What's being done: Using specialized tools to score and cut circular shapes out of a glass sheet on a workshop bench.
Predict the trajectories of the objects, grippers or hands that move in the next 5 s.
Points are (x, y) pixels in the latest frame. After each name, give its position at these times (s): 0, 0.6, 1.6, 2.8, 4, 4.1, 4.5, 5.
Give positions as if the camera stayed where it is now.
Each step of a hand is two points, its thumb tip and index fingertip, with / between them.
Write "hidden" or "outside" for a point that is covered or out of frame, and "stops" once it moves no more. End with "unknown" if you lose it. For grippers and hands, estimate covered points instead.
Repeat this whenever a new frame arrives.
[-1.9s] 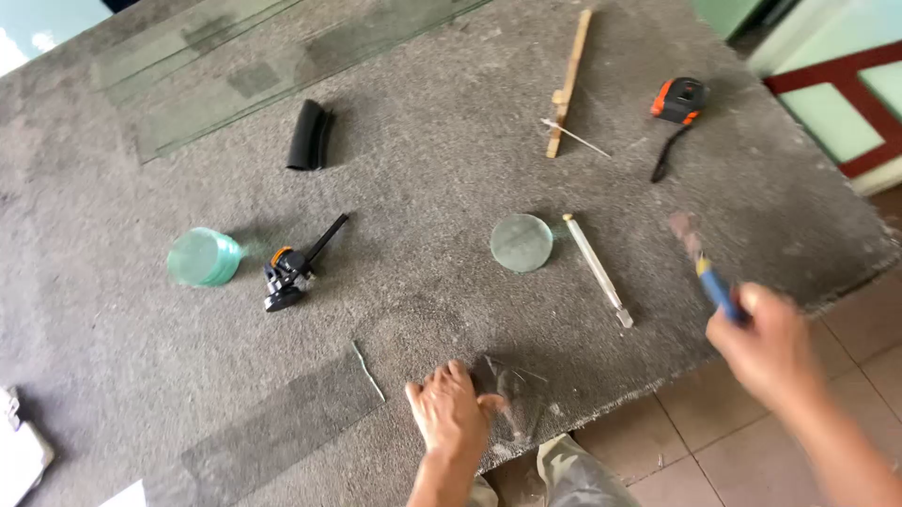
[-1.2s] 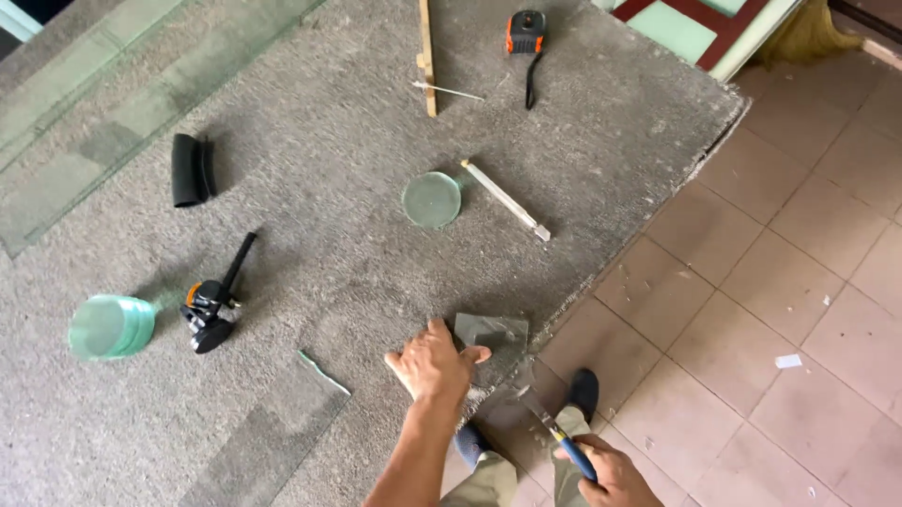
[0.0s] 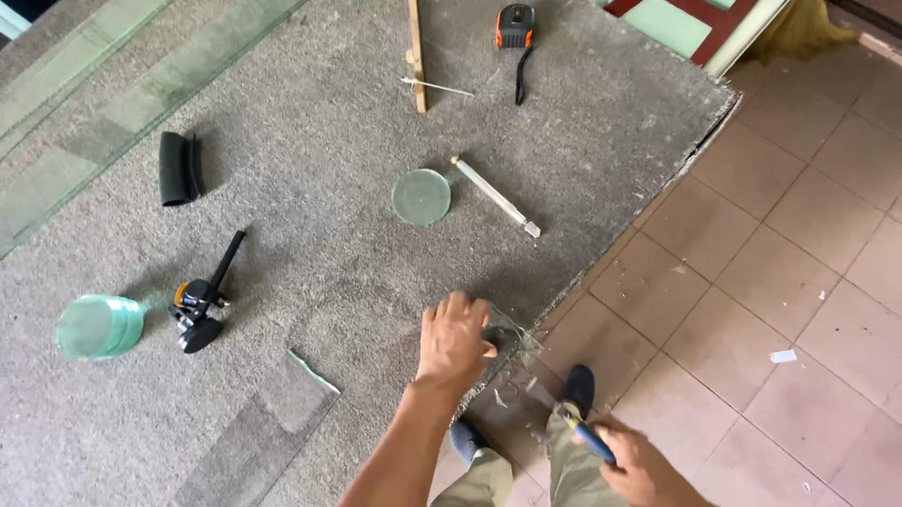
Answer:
blue-handled pliers: (579, 427) (569, 405) (568, 407) (563, 412) (600, 446) (599, 444) (553, 431) (542, 428)
small glass piece with scored circle: (499, 342) (497, 335) (496, 336) (501, 332) (474, 333) (477, 341) (482, 353) (481, 352)
left hand: (492, 352)/(482, 315) (493, 348)/(459, 288) (495, 345)/(459, 292) (497, 343)/(464, 291) (459, 350)/(465, 358) (454, 345)/(452, 358) (466, 362)/(414, 339) (471, 356)/(417, 328)
right hand: (606, 460)/(577, 431) (601, 437)/(583, 427) (590, 435)/(582, 427) (584, 441)/(577, 429) (620, 473)/(607, 464) (620, 469)/(609, 464) (583, 467)/(557, 444) (568, 462)/(557, 454)

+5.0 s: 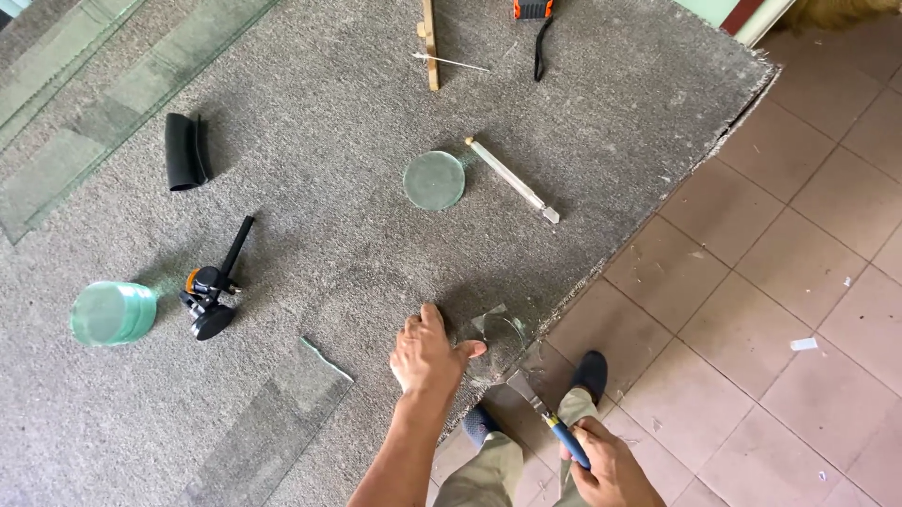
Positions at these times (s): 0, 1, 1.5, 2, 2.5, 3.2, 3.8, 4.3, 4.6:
blue-handled pliers: (554, 422) (577, 428) (586, 416) (573, 405) (581, 405) (567, 423) (568, 440) (550, 429) (552, 424)
small glass piece with scored circle: (495, 344) (494, 340) (495, 343) (488, 350) (492, 350) (486, 348) (470, 366) (472, 359) (478, 357)
left hand: (484, 348)/(429, 317) (493, 347)/(446, 324) (476, 328)/(482, 308) (487, 346)/(463, 285) (489, 350)/(460, 291) (486, 349)/(462, 313) (456, 369)/(437, 375) (466, 360)/(411, 327) (471, 365)/(417, 319)
right hand: (580, 458)/(569, 449) (603, 453)/(597, 443) (621, 455)/(587, 430) (603, 437)/(583, 426) (599, 425)/(594, 416) (593, 461)/(567, 432) (590, 478)/(570, 452) (576, 468)/(553, 443) (573, 462)/(564, 454)

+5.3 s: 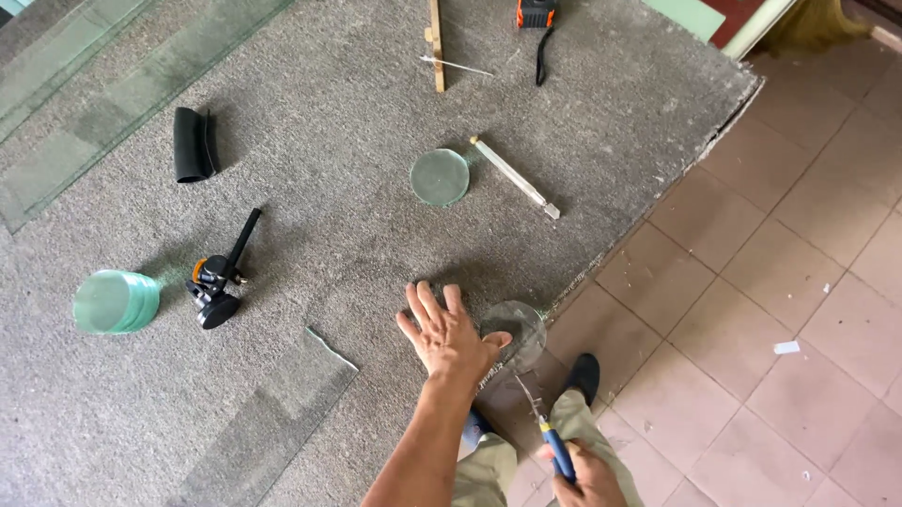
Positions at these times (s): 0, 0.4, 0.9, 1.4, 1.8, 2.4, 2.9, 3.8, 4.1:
blue-handled pliers: (547, 431) (538, 433) (561, 401) (559, 400) (550, 446) (560, 412) (585, 411) (584, 147) (575, 153)
small glass piece with scored circle: (512, 335) (514, 339) (508, 321) (513, 325) (511, 320) (515, 321) (519, 319) (519, 353) hidden
left hand: (510, 342)/(449, 290) (512, 345)/(452, 293) (509, 328)/(447, 266) (515, 333)/(449, 269) (513, 326)/(449, 263) (516, 331)/(452, 267) (517, 328)/(452, 264) (506, 365)/(472, 342) (484, 337)/(470, 333)
right hand: (563, 476)/(548, 452) (546, 472)/(539, 447) (575, 436)/(573, 431) (567, 419)/(568, 404) (565, 486)/(560, 475) (572, 448)/(565, 433) (598, 438)/(591, 429) (597, 162)/(604, 143) (548, 196)/(561, 191)

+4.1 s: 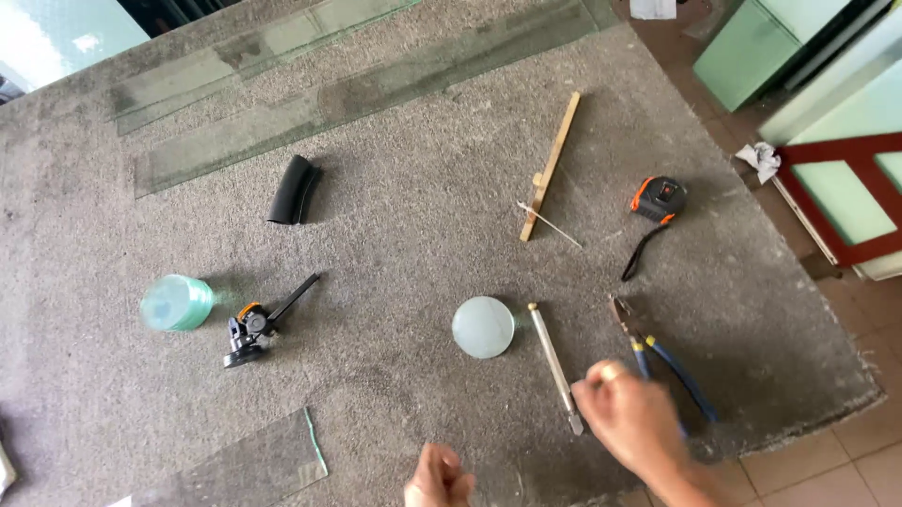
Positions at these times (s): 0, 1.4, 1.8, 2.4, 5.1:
short rectangular glass strip: (233, 472) (233, 472) outside outside outside
left hand: (463, 462)/(451, 452) (169, 467)/(100, 468) (167, 456)/(105, 442) (170, 446)/(115, 435) outside

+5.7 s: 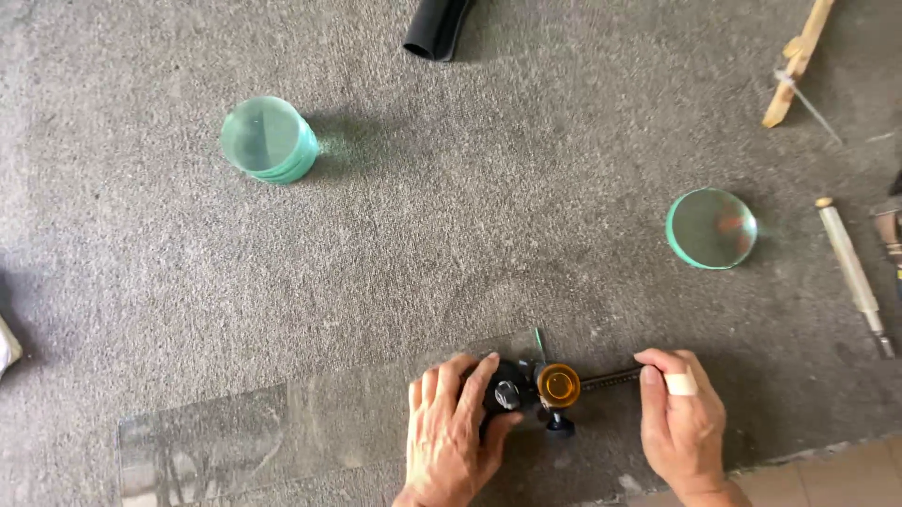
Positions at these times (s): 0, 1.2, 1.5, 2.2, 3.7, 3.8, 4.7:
short rectangular glass strip: (331, 427) outside stops
black and orange circle glass cutter: (552, 386) (516, 402) (520, 399) (543, 448) stops
thin white swab stick: (810, 108) (810, 108) (810, 108) (810, 108) outside outside hidden
left hand: (519, 417)/(492, 351) (506, 421)/(489, 365) (504, 415)/(489, 363) (332, 357)/(264, 347) unknown
right hand: (650, 364)/(646, 354) (489, 408)/(501, 397) (488, 379)/(510, 377) (778, 217)/(780, 221) outside outside outside

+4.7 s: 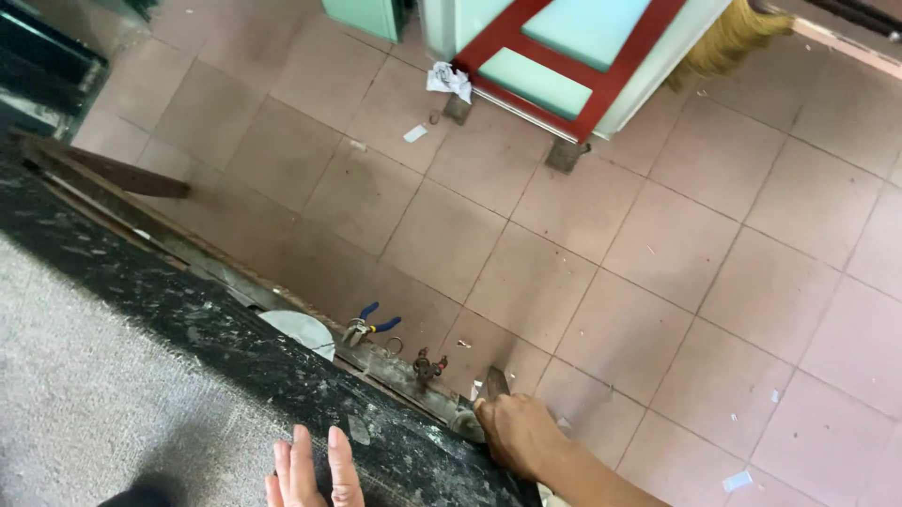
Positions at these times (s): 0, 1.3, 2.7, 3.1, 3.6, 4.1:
left hand: (345, 444)/(312, 434) outside outside outside outside outside
right hand: (487, 414)/(498, 422) outside unknown

